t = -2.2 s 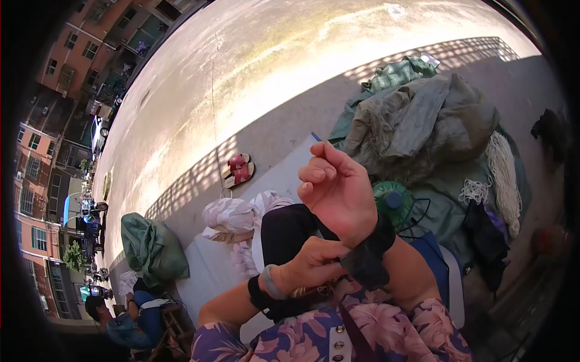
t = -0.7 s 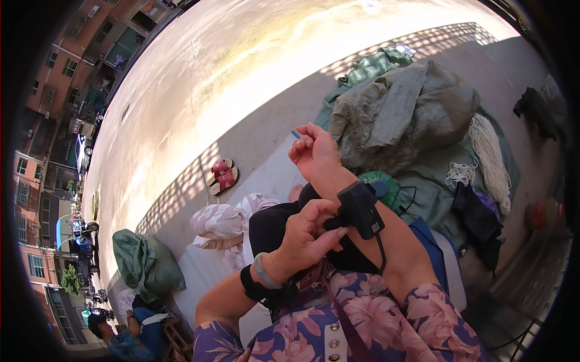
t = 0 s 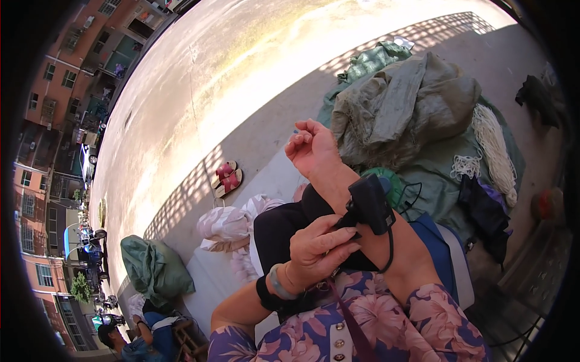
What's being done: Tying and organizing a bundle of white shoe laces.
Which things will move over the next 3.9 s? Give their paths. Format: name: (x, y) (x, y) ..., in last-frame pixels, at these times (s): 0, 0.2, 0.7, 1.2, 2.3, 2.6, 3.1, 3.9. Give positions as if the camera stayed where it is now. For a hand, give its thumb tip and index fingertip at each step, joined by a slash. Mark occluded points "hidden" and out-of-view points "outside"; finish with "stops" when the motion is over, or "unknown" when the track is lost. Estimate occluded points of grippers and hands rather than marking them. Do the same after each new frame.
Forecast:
left hand: (351, 243)/(351, 228) (350, 241)/(345, 236) (338, 234)/(334, 207) (335, 226)/(332, 208) (340, 255)/(339, 248) (340, 249)/(339, 244) (280, 224)/(275, 227) (247, 215)/(247, 220)
right hand: (303, 122)/(301, 124) (304, 122)/(300, 125) (307, 123)/(304, 126) (302, 123)/(298, 124) (285, 158)/(278, 165) (286, 158)/(277, 165) (268, 192)/(262, 210) (299, 326)/(291, 323)

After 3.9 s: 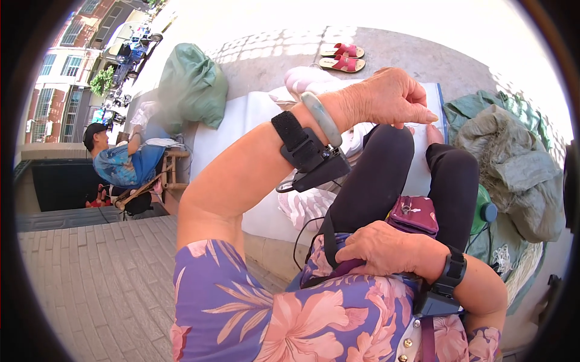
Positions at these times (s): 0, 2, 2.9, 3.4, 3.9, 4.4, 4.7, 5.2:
left hand: (432, 121)/(418, 123) (512, 99)/(514, 91) (497, 107)/(491, 104) (493, 121)/(485, 114) unknown
right hand: (351, 272)/(344, 260) (417, 151)/(413, 151) (498, 235)/(489, 234) (482, 247)/(481, 243) (516, 250)/(505, 247) (463, 260)/(465, 255) (390, 262)/(391, 253) (415, 258)/(417, 247)

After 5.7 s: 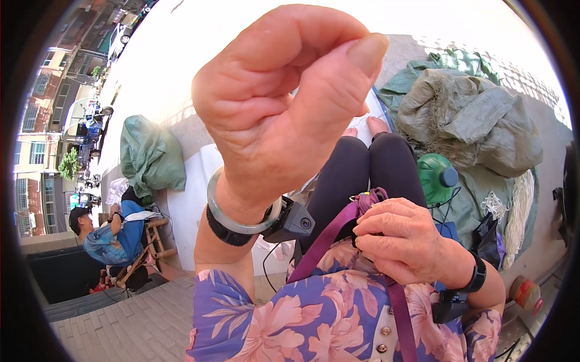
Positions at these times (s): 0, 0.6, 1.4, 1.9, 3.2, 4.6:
left hand: (380, 42)/(390, 34) (360, 40)/(370, 31) (336, 43)/(341, 40) (349, 174)/(341, 157) (293, 253)/(289, 264) (280, 248)/(277, 256)
right hand: (375, 252)/(365, 246) (373, 247)/(365, 241) (375, 239)/(366, 229) (390, 232)/(385, 200) (340, 335)/(321, 338) (442, 357)/(433, 348)

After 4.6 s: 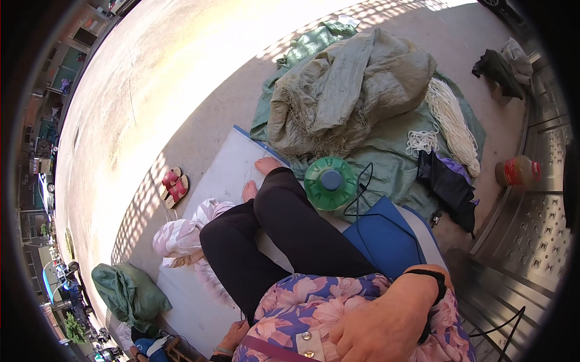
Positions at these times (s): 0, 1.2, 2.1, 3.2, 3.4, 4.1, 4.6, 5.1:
green plastic bottle: (330, 183) (330, 183) (330, 183) (320, 182) (289, 237) (288, 230) stops
left hand: (247, 319)/(254, 323) (267, 277)/(262, 273) (282, 316)/(279, 314) (257, 282)/(258, 288) (256, 283)/(257, 289) (253, 285)/(256, 290) (222, 293)/(226, 294) (227, 275)/(231, 276)
right hand: outside (303, 266)/(301, 262) (326, 268)/(334, 271) (329, 193)/(332, 178) (310, 198)/(312, 186) (325, 193)/(322, 189) (358, 154)/(356, 153) (313, 205)/(308, 182)

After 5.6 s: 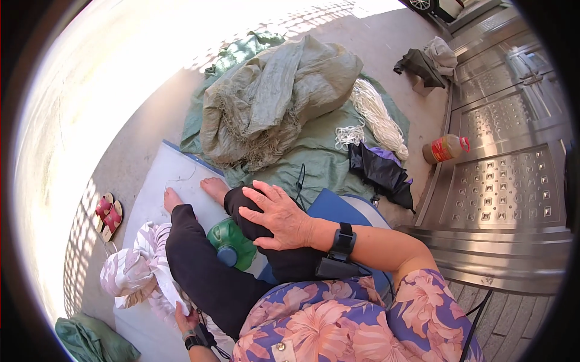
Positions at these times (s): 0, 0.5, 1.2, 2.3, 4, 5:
black and purple folded umbrella: (381, 172) (381, 172) (385, 169) (379, 193) (379, 186) (379, 186)
left hand: (176, 301)/(180, 299) (181, 305)/(183, 304) (169, 332)/(171, 331) (176, 189)/(188, 190) (164, 224)/(160, 225) (162, 333)/(160, 330)
right hand: (261, 241)/(245, 211) (312, 198)/(313, 174) (409, 173)/(411, 172) (374, 200)/(378, 203) (353, 171)/(350, 164) (364, 208)/(364, 195)

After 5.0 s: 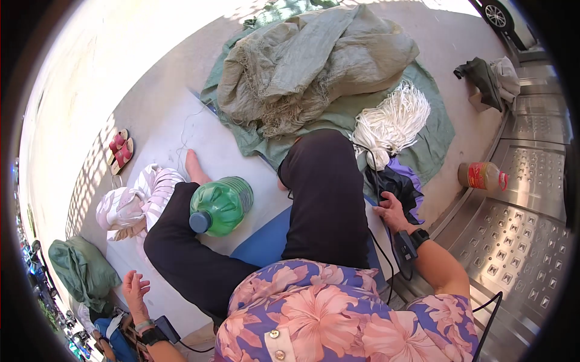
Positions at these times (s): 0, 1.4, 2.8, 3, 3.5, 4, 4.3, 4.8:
large bundle of white shoelaces: (391, 125) (415, 118) (188, 117) (176, 124) (167, 151) (218, 89) (210, 99) (183, 144)
left hand: (135, 273)/(135, 270) (143, 242)/(144, 239) (158, 153)/(118, 83) (155, 185)/(131, 124) (130, 236)/(125, 176) (95, 145)/(148, 86) (154, 187)/(195, 111) (140, 213)/(174, 152)
right hand: (373, 211)/(379, 196) (436, 134)/(445, 132) (101, 112)/(45, 146) unknown

